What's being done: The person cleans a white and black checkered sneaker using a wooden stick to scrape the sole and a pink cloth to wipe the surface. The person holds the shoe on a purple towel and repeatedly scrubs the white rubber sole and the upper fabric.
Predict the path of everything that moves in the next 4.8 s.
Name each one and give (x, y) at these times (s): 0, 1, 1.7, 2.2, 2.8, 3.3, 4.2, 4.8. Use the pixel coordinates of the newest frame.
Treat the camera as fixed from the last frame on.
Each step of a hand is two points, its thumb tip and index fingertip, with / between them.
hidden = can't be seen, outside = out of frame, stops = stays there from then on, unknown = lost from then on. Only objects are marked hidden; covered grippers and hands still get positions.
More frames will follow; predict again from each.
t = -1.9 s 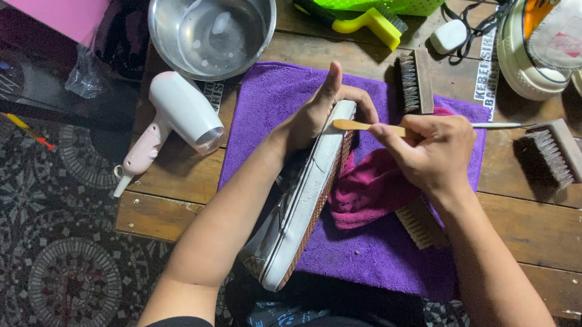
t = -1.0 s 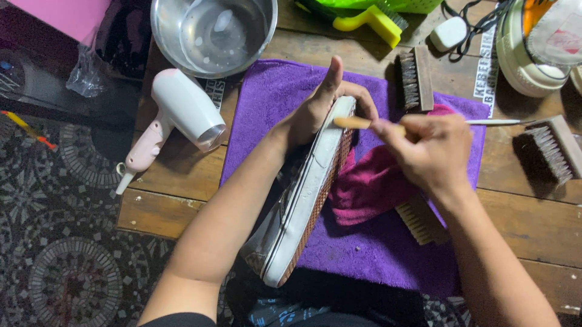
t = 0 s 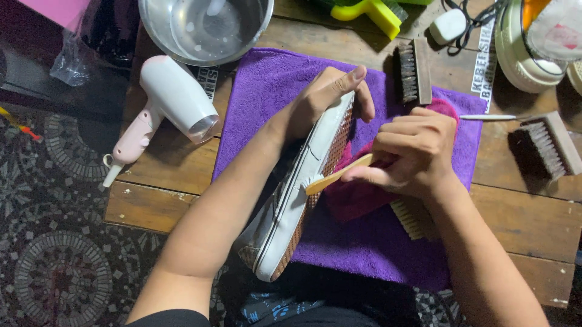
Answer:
wooden toothbrush: (350, 169) (351, 160) (368, 139) (364, 146) (377, 127) (385, 108) (377, 127) (368, 143)
left hand: (364, 70)/(373, 120) (358, 61)/(376, 117) (360, 62)/(376, 119) (363, 64)/(375, 119) (356, 62)/(375, 120) (346, 57)/(375, 118) (331, 53)/(372, 121) (333, 51)/(376, 120)
right hand: (338, 176)/(388, 164) (343, 169)/(397, 159) (361, 140)/(415, 143) (358, 150)/(411, 150) (367, 125)/(422, 139) (381, 102)/(424, 133) (369, 122)/(422, 146) (360, 143)/(413, 150)

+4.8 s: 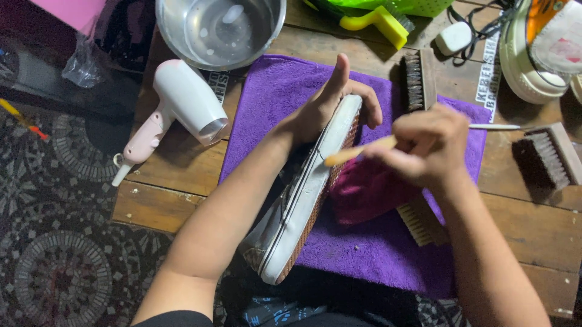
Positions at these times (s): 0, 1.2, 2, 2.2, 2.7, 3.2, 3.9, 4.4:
wooden toothbrush: (371, 148) (400, 135) (384, 144) (381, 147) (372, 160) (370, 158) (353, 183) (365, 165)
left hand: (340, 58)/(379, 126) (364, 77)/(374, 132) (364, 72)/(370, 130) (381, 100)/(372, 127) (379, 104)/(373, 130) stops
right hand: (363, 148)/(415, 155) (391, 143)/(449, 137) (382, 152)/(437, 147) (369, 155)/(437, 148) (354, 174)/(414, 155) (356, 170)/(407, 154) (339, 195)/(392, 172) (352, 176)/(407, 159)

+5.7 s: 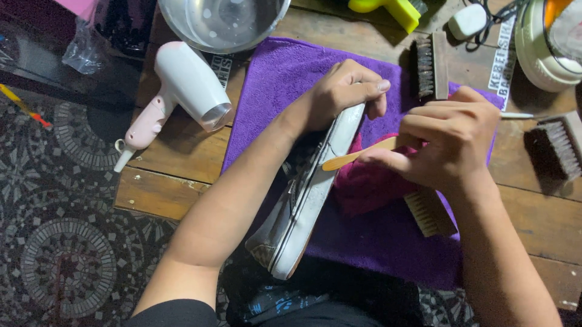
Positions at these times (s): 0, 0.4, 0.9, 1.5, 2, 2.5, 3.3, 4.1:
wooden toothbrush: (371, 152) (353, 183) (358, 175) (395, 119) (400, 106) (397, 103) (408, 99) (395, 122)
left hand: (390, 88)/(383, 118) (387, 88)/(381, 118) (385, 87)/(381, 117) (385, 85)/(380, 118) (355, 48)/(381, 120) (353, 41)/(384, 115) (353, 42)/(381, 116) (348, 45)/(380, 118)
right hand: (352, 157)/(424, 156) (335, 195)/(393, 173) (342, 187)/(398, 167) (381, 116)/(442, 132) (388, 99)/(444, 127) (389, 93)/(443, 124) (403, 88)/(451, 125) (386, 113)/(433, 143)

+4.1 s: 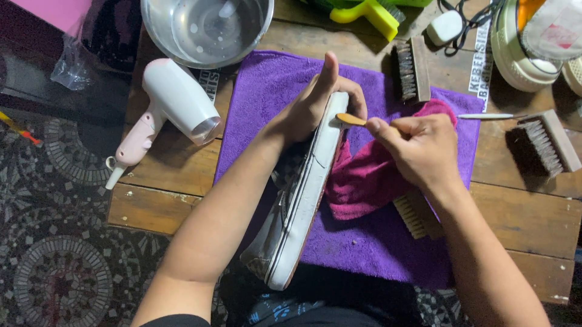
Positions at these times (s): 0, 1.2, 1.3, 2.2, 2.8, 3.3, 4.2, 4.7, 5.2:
wooden toothbrush: (381, 128) (393, 128) (399, 111) (395, 115) (385, 128) (379, 131) (361, 163) (352, 180) (392, 123)
right hand: (372, 120)/(418, 147) (376, 120)/(422, 149) (385, 100)/(433, 134) (375, 106)/(417, 144) (371, 123)/(415, 152) (367, 130)/(415, 156) (352, 169)/(411, 163) (337, 196)/(388, 171) (378, 122)/(426, 141)

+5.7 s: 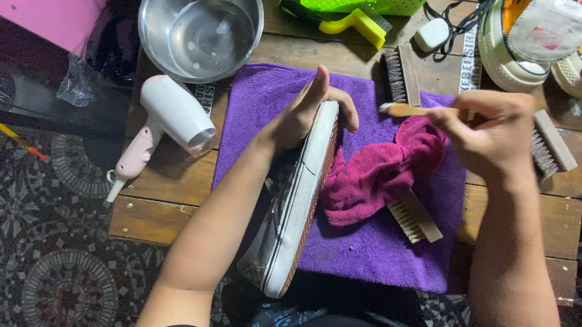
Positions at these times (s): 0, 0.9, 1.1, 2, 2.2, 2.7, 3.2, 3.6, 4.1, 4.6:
wooden toothbrush: (431, 112) (434, 151) stops
pink cloth: (382, 174) (379, 172) (383, 167) (343, 172) (334, 175) (328, 169) (331, 180) (338, 160) (338, 169) (345, 159)
left hand: (322, 70)/(356, 131) (340, 80)/(361, 125) (333, 71)/(363, 125) (337, 71)/(346, 130) (333, 72)/(361, 127) (328, 68)/(361, 129) (327, 70)/(362, 129) (323, 73)/(358, 95) (311, 71)/(332, 133) (324, 62)/(368, 100)
right hand: (429, 106)/(452, 134) (435, 112)/(440, 117) (429, 89)/(436, 92) (345, 133)/(346, 132) (332, 157)/(324, 144) (326, 198)/(309, 184) (337, 190)/(337, 189) (365, 109)/(372, 110) (352, 127)/(351, 121) (375, 116)/(373, 119)

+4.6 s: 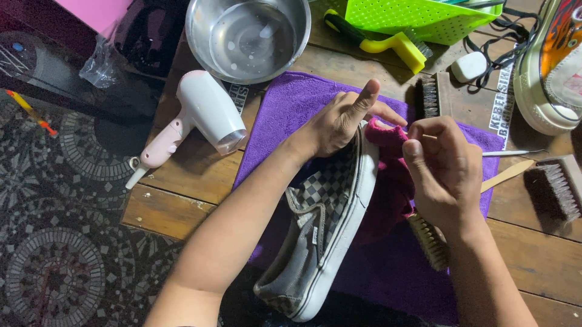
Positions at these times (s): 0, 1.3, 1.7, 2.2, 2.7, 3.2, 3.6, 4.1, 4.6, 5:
black and white checkered sneaker: (322, 218) (346, 224) (326, 214) (314, 213) (304, 211) (306, 210) (307, 208) (305, 205) (322, 211) (318, 215)
pink cloth: (387, 180) (404, 187) (412, 177) (378, 203) (375, 192) (367, 212) (374, 201) (382, 190) (381, 221) (381, 221)
left hand: (372, 81)/(404, 123) (368, 81)/(388, 116) (325, 60)/(375, 100) (315, 59)/(351, 105) (320, 60)/(357, 111) (322, 57)/(360, 110) (323, 55)/(348, 108) (316, 52)/(341, 107) (336, 63)/(358, 114) (380, 135)/(363, 117)
right hand: (412, 140)/(408, 142) (416, 166)/(418, 174) (477, 114)/(473, 121) (398, 179)/(406, 174) (344, 242)/(323, 219) (326, 309)/(325, 296) (344, 264)/(338, 261) (432, 144)/(440, 143) (365, 173)/(364, 212) (360, 172)/(360, 209)

